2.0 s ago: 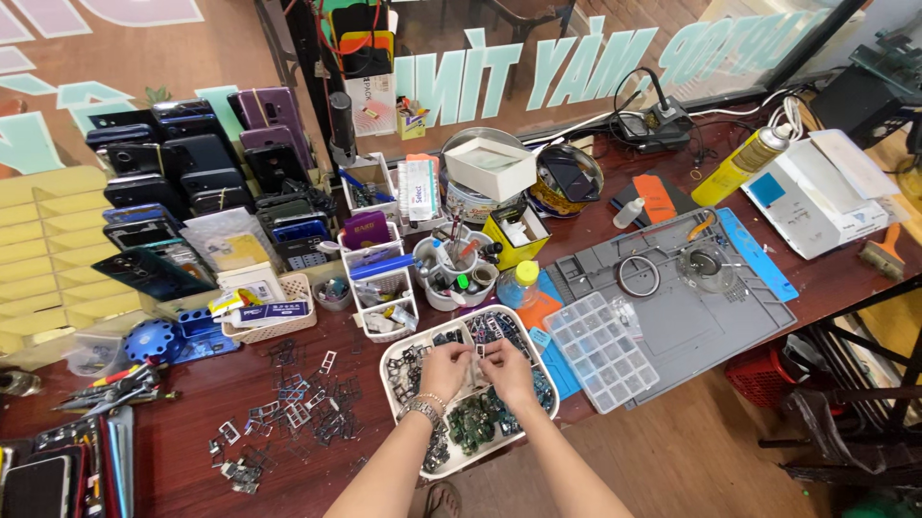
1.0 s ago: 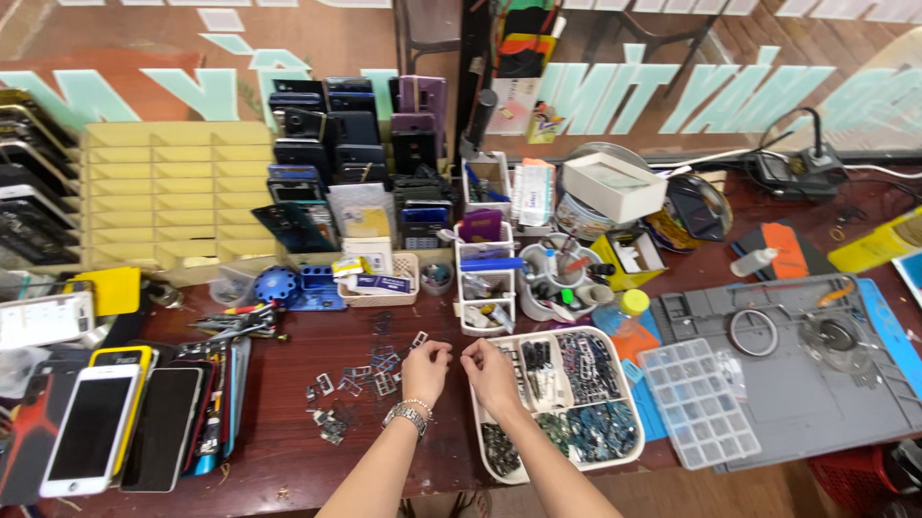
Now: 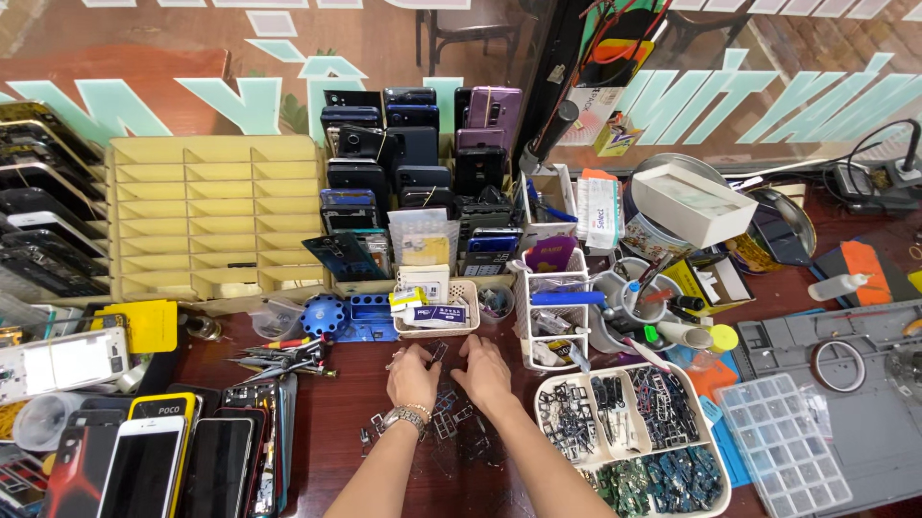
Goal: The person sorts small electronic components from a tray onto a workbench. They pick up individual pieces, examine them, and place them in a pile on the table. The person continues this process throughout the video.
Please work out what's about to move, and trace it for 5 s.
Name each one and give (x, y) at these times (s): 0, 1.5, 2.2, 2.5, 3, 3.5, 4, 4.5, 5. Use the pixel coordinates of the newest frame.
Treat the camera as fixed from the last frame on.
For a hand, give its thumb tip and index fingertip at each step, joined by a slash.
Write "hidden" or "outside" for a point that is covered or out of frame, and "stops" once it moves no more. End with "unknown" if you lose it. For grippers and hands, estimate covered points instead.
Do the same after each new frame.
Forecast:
white SIM card tray: (377, 423) (377, 423) (377, 423) (377, 423) (377, 423) (377, 423) (377, 423) (379, 414) (407, 391)
black SIM card tray: (438, 353) (599, 408) (679, 423) hidden hidden hidden hidden hidden hidden
left hand: (438, 366)/(426, 361) (592, 409)/(588, 407) (647, 418)/(643, 405) (633, 408)/(635, 404) (543, 405)/(547, 401) (456, 414)/(454, 410) (368, 428)/(355, 419) (364, 425)/(356, 426) (376, 403)/(376, 395)
right hand: (456, 376)/(467, 353) (605, 411)/(603, 409) (694, 423)/(696, 413) (665, 417)/(666, 410) (567, 417)/(568, 411) (486, 421)/(491, 416) (411, 426)/(413, 415) (384, 430)/(395, 417) (409, 401)/(410, 396)

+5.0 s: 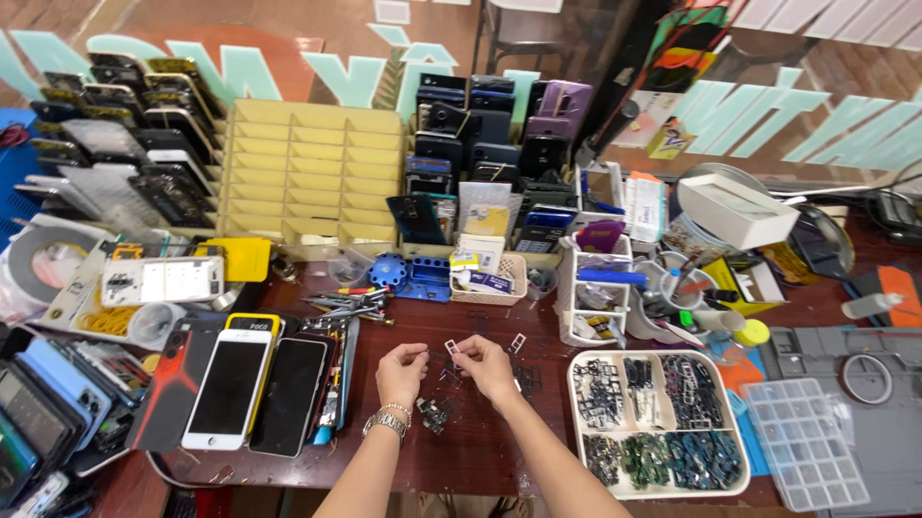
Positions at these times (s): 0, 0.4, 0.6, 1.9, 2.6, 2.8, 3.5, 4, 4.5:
white SIM card tray: (452, 348) (487, 358) (500, 366) hidden hidden hidden hidden hidden hidden
tiny dark phone component: hidden hidden hidden hidden hidden hidden hidden (454, 357) (546, 378)
left hand: (424, 355)/(425, 348) (478, 355)/(480, 348) (491, 357)/(495, 350) (588, 393)/(591, 393) (487, 366)/(488, 364) (434, 358)/(431, 355) (427, 362)/(422, 357) (447, 356)/(452, 350) (541, 379)/(539, 370)
right hand: (455, 356)/(455, 352) (490, 367)/(486, 362) (513, 363)/(506, 360) (620, 399)/(619, 397) (511, 378)/(512, 373) (486, 378)/(486, 374) (447, 381)/(442, 367) (458, 363)/(462, 359) (552, 384)/(551, 381)

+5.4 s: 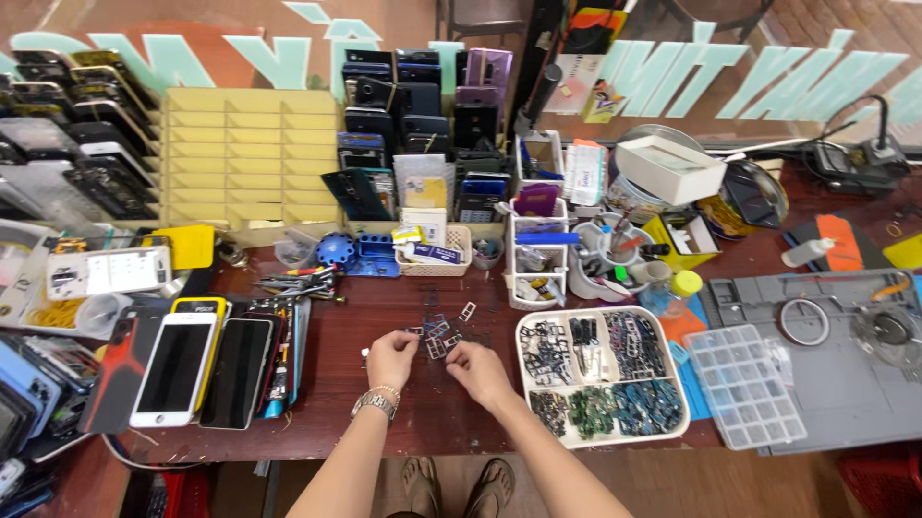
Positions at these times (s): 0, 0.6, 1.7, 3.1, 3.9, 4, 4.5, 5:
black SIM card tray: hidden hidden (467, 331) (646, 340) hidden hidden hidden hidden
left hand: (414, 341)/(415, 338) (399, 336)/(394, 328) (461, 338)/(463, 337) (631, 355)/(626, 336) (549, 331)/(552, 324) (534, 332)/(537, 326) (409, 322)/(409, 319) (358, 338)/(357, 333)
right hand: (449, 368)/(451, 362) (417, 370)/(420, 363) (471, 335)/(470, 330) (656, 337)/(662, 331) (559, 334)/(560, 331) (545, 334)/(546, 331) (447, 335)/(449, 330) (405, 328)/(406, 319)

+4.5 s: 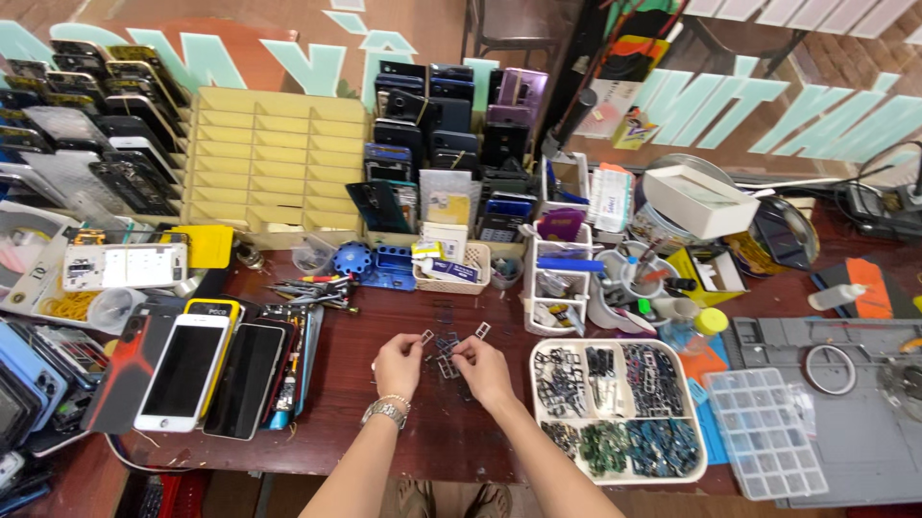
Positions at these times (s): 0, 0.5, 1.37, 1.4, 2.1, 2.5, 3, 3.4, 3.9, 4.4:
small square silver component: (375, 366) (390, 362) (416, 356) (422, 355) hidden hidden hidden hidden hidden hidden
small circuit board piece: hidden hidden hidden hidden hidden hidden hidden hidden (394, 384) (479, 375)
left hand: (418, 342)/(417, 339) (364, 354)/(363, 349) (414, 350)/(415, 346) (420, 350)/(421, 346) (537, 392)/(539, 387) (515, 382)/(516, 375) (393, 369)/(392, 366) (388, 390)/(376, 378) (382, 381)/(377, 376) (474, 379)/(471, 378)
right hand: (456, 358)/(459, 353) (413, 348)/(415, 339) (422, 349)/(422, 348) (426, 349)/(426, 348) (557, 403)/(555, 397) (531, 379)/(531, 372) (440, 388)/(441, 380) (415, 401)/(420, 386) (405, 386)/(413, 382) (483, 386)/(483, 383)

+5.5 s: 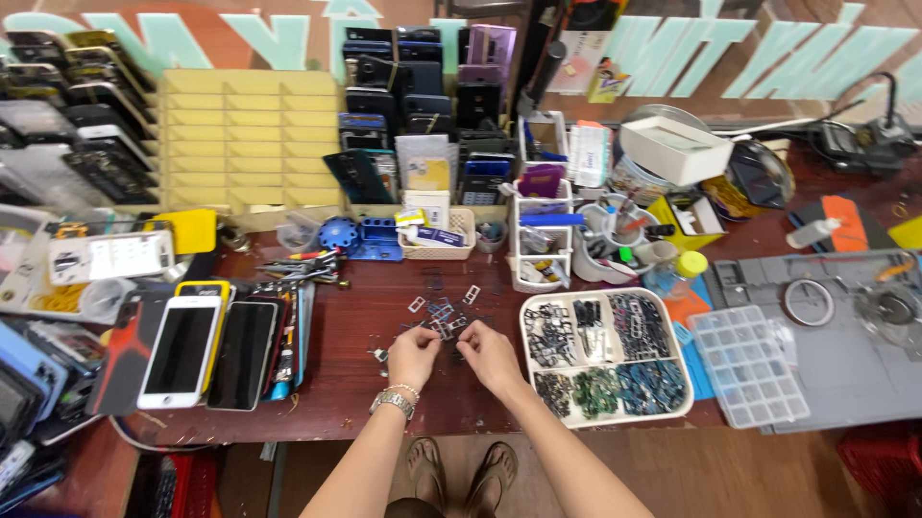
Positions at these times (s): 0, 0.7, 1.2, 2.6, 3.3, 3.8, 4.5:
bunch of small circuit boards: (382, 360) (383, 359) (417, 344) (560, 376) (557, 369) hidden hidden
left hand: (437, 340)/(435, 337) (383, 353)/(371, 348) (409, 341)/(413, 334) (543, 389)/(543, 378) (544, 378)/(541, 372) (508, 335)/(504, 332) (427, 314)/(423, 313)
right hand: (460, 345)/(466, 339) (396, 374)/(403, 362) (423, 353)/(427, 337) (566, 391)/(573, 367) (560, 391)/(563, 380) (519, 344)/(523, 339) (474, 313)/(478, 308)

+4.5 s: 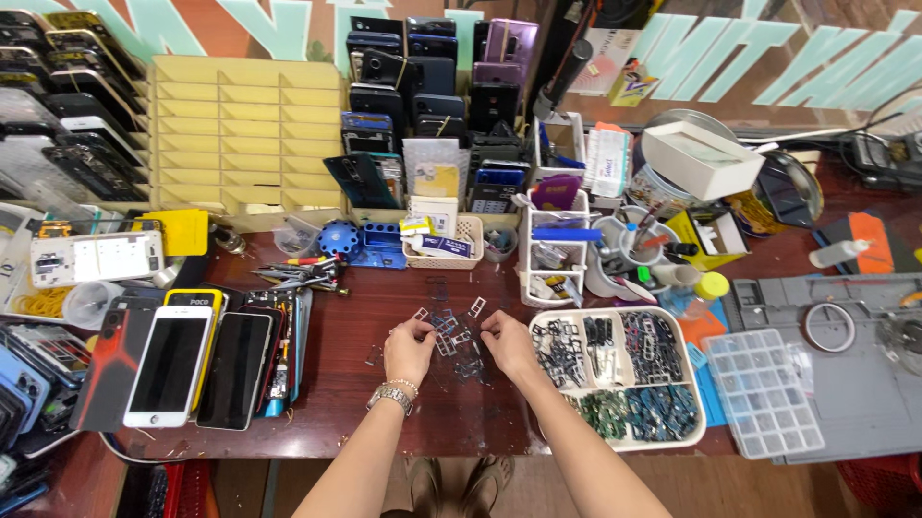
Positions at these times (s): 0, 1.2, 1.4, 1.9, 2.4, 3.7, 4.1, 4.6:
dark blue SIM card tray: hidden hidden (481, 313) (479, 317) (495, 320) (649, 353) hidden hidden
left hand: (433, 332)/(429, 331) (435, 316)/(432, 313) (448, 314)/(441, 306) (456, 311)/(450, 306) (478, 326)/(482, 325) (615, 360)/(610, 353) (597, 346)/(596, 346) (556, 343)/(556, 349)
right hand: (483, 333)/(486, 327) (461, 322)/(467, 314) (472, 317)/(479, 313) (486, 310)/(487, 308) (512, 312)/(515, 310) (648, 361)/(654, 349) (604, 356)/(603, 347) (583, 355)/(583, 346)

